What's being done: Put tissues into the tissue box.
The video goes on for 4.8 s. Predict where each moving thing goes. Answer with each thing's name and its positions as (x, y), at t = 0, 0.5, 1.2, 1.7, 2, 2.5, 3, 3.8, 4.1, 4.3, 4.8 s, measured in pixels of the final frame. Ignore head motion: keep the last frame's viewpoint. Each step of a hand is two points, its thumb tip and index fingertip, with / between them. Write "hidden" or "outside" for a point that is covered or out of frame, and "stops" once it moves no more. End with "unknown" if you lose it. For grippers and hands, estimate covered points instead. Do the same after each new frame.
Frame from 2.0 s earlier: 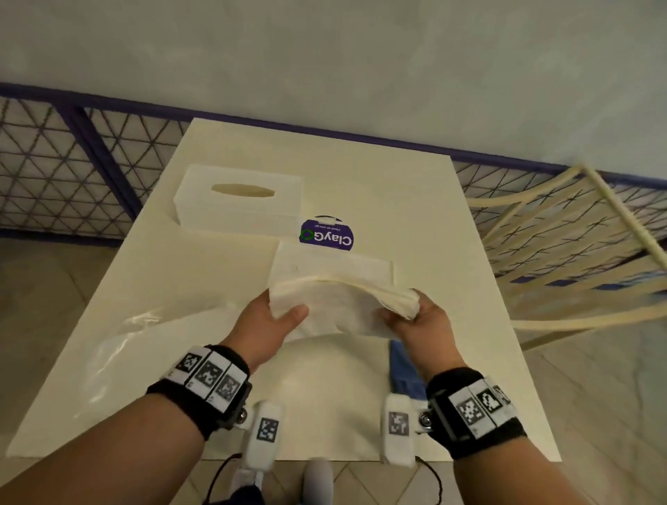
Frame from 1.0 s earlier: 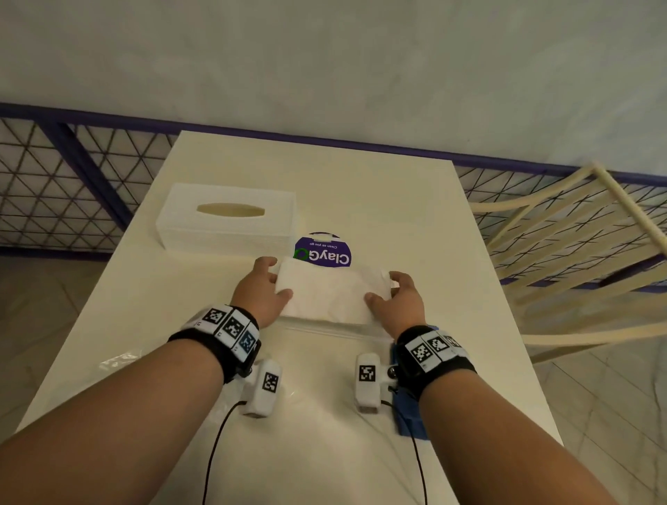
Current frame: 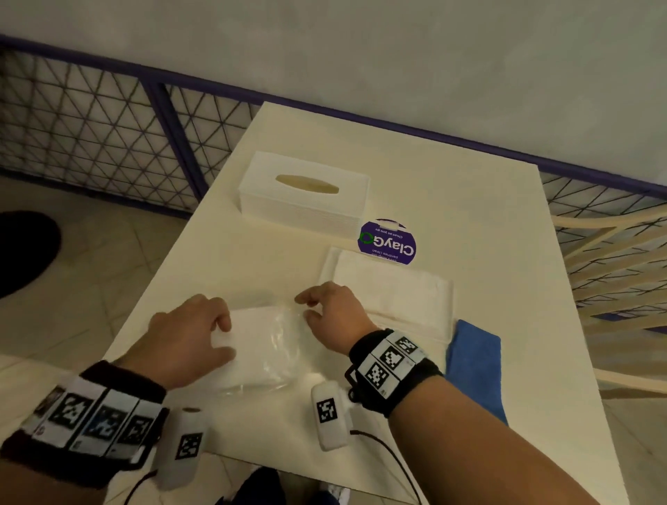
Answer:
stack of white tissues: hidden (220, 347) (218, 351) (250, 338) (283, 331) (308, 333) (374, 299) (383, 341) (380, 356) (400, 310) (396, 283)
clear plastic bag: (245, 346) (209, 346) (205, 348) (212, 346) (206, 349) (208, 350) (216, 333) (207, 323) stops
left hand: (239, 348)/(232, 327) (219, 387)/(218, 353) (225, 383)/(222, 353) (228, 381)/(215, 353) (227, 381)/(213, 354) (229, 408)/(221, 354) (204, 361)/(229, 310) (326, 340)/(334, 314) (329, 352)/(333, 322) (346, 301)/(337, 261) (354, 266)/(340, 232)
right hand: (310, 310)/(297, 299) (282, 309)/(276, 305) (263, 320)/(286, 321) (283, 310)/(295, 318) (321, 307)/(327, 304) (355, 318)/(367, 307) (410, 286)/(410, 273) (414, 364)/(421, 344) (417, 376)/(420, 359) (438, 329)/(451, 315) (435, 289)/(454, 278)

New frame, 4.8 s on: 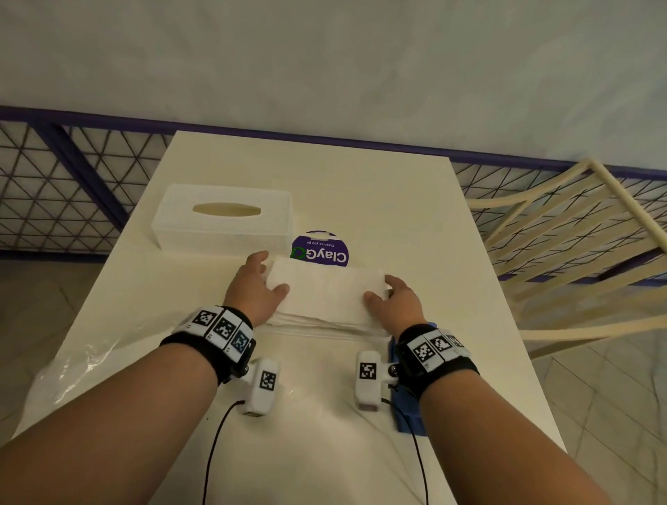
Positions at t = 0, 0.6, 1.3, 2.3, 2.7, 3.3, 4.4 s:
stack of white tissues: hidden hidden (129, 381) (134, 384) (187, 355) (223, 344) (265, 364)
clear plastic bag: (99, 359) (99, 359) (89, 392) (96, 396) (100, 399) (110, 398) (93, 391)
left hand: (285, 284)/(266, 253) (228, 316)/(240, 292) (131, 427)/(136, 379) (138, 412)/(131, 374) (128, 412)/(123, 378) (134, 416)/(130, 385) (202, 358)/(216, 269)
right hand: (368, 292)/(386, 277) (291, 325)/(282, 319) (194, 335)/(194, 318) (179, 366)/(203, 369) (224, 323)/(232, 324) (259, 338)/(262, 326) (315, 407)/(332, 382)

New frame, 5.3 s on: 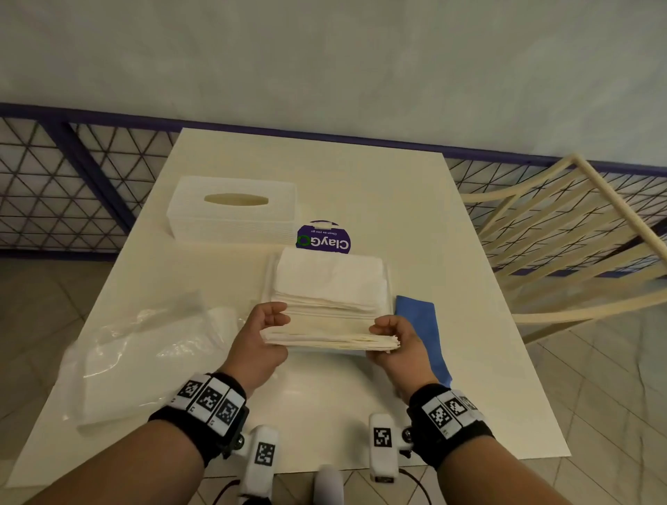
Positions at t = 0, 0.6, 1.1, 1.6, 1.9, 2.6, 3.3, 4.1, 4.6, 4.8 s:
stack of white tissues: (329, 337) (334, 288) (330, 272) (324, 271) (324, 271) (324, 271) (324, 271) (324, 271) (324, 271) hidden
stack of white tissues: (156, 362) (156, 362) (156, 362) (156, 362) (156, 362) (157, 360) (304, 304) (329, 329) (331, 334) (336, 285)
clear plastic bag: (148, 357) (148, 357) (148, 357) (148, 357) (138, 357) (137, 364) (140, 342) stops
left hand: (280, 356)/(287, 310) (294, 282)/(277, 244) (284, 260)/(270, 235) (166, 364)/(165, 351) (171, 382)/(169, 357) (173, 380)/(155, 347) (236, 322)/(203, 283) (288, 346)/(287, 313) (291, 338)/(286, 318) (296, 288)/(276, 265)
right hand: (368, 351)/(374, 327) (374, 296)/(386, 281) (375, 270)/(397, 254) (257, 310)/(244, 312) (212, 324)/(210, 311) (202, 340)/(219, 313) (356, 288)/(352, 279) (365, 342)/(368, 330) (368, 340)/(365, 330) (375, 296)/(385, 281)

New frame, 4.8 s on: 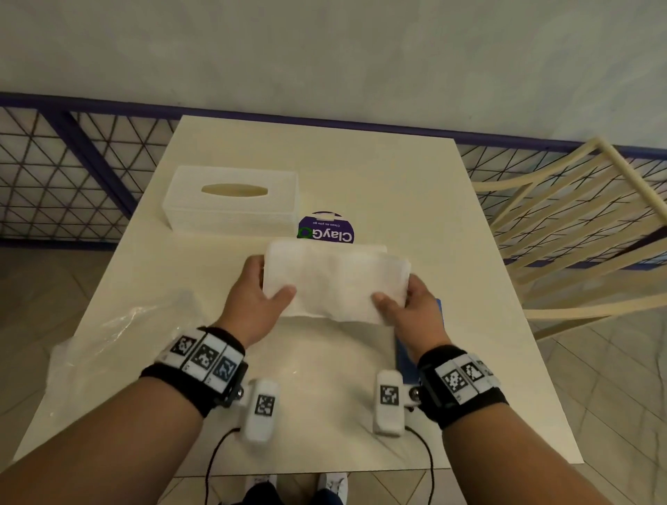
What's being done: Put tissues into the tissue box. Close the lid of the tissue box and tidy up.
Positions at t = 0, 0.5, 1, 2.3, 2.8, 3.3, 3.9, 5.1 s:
stack of white tissues: (336, 281) (332, 260) (328, 253) (315, 248) stops
white slotted tissue box cover: (231, 199) (231, 199) (231, 199) hidden hidden hidden (335, 264) (332, 268)
left hand: (294, 284)/(273, 259) (291, 257)/(267, 230) (314, 286)/(320, 263) unknown
right hand: (377, 293)/(387, 277) (379, 261)/(402, 242) (351, 272)/(345, 258) unknown

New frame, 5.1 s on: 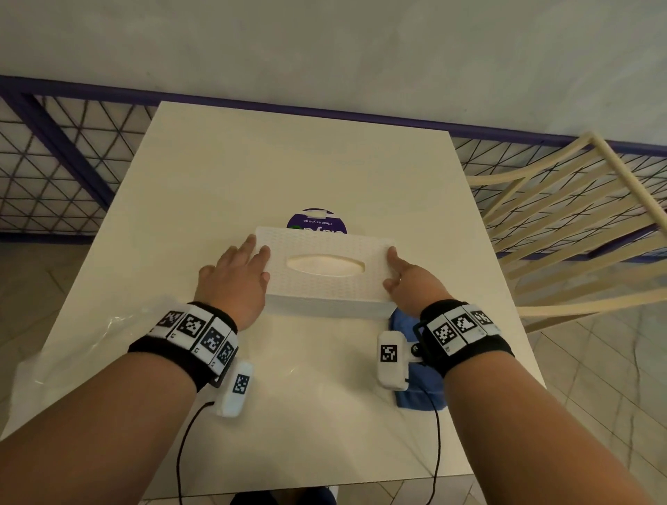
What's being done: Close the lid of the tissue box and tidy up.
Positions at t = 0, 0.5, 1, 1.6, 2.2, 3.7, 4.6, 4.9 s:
stack of white tissues: (325, 267) (325, 267) (325, 267) (325, 267) (325, 267) (325, 267) (318, 237) (313, 229)
white slotted tissue box cover: (325, 271) (324, 267) (321, 259) (321, 255) (320, 256) (320, 256) (317, 250) (313, 240)
left hand: (264, 270)/(264, 244) (256, 274)/(262, 245) (249, 281)/(263, 251) (252, 278)/(260, 242) (253, 278)/(261, 242) (249, 279)/(263, 244) (287, 310)/(289, 264) (280, 297)/(284, 255)
right hand: (387, 279)/(393, 243) (375, 277)/(385, 241) (326, 261)/(328, 260) (321, 261)/(322, 249) (306, 255)/(311, 265) (320, 236)/(322, 244) (354, 274)/(357, 261) (349, 269)/(353, 252)

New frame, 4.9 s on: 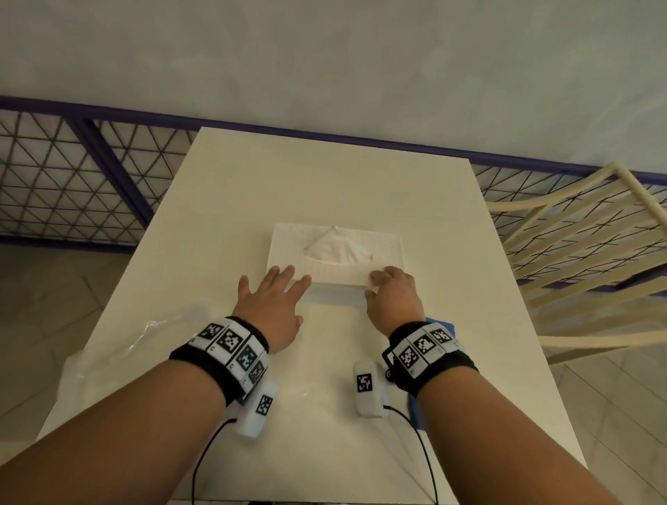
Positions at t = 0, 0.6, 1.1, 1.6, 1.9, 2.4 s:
clear plastic bag: (133, 349) (181, 368) (148, 362) (301, 327) (342, 335) (338, 371)
left hand: (303, 311)/(308, 271) (146, 354)/(137, 317) (137, 337)/(145, 329) (273, 324)/(294, 311) (302, 325)/(319, 315) (316, 345)/(317, 329)
right hand: (370, 288)/(374, 272) (167, 433)/(215, 459) (199, 353)/(206, 349) (331, 325)/(331, 295) (375, 323)/(362, 305) (367, 363)/(358, 323)

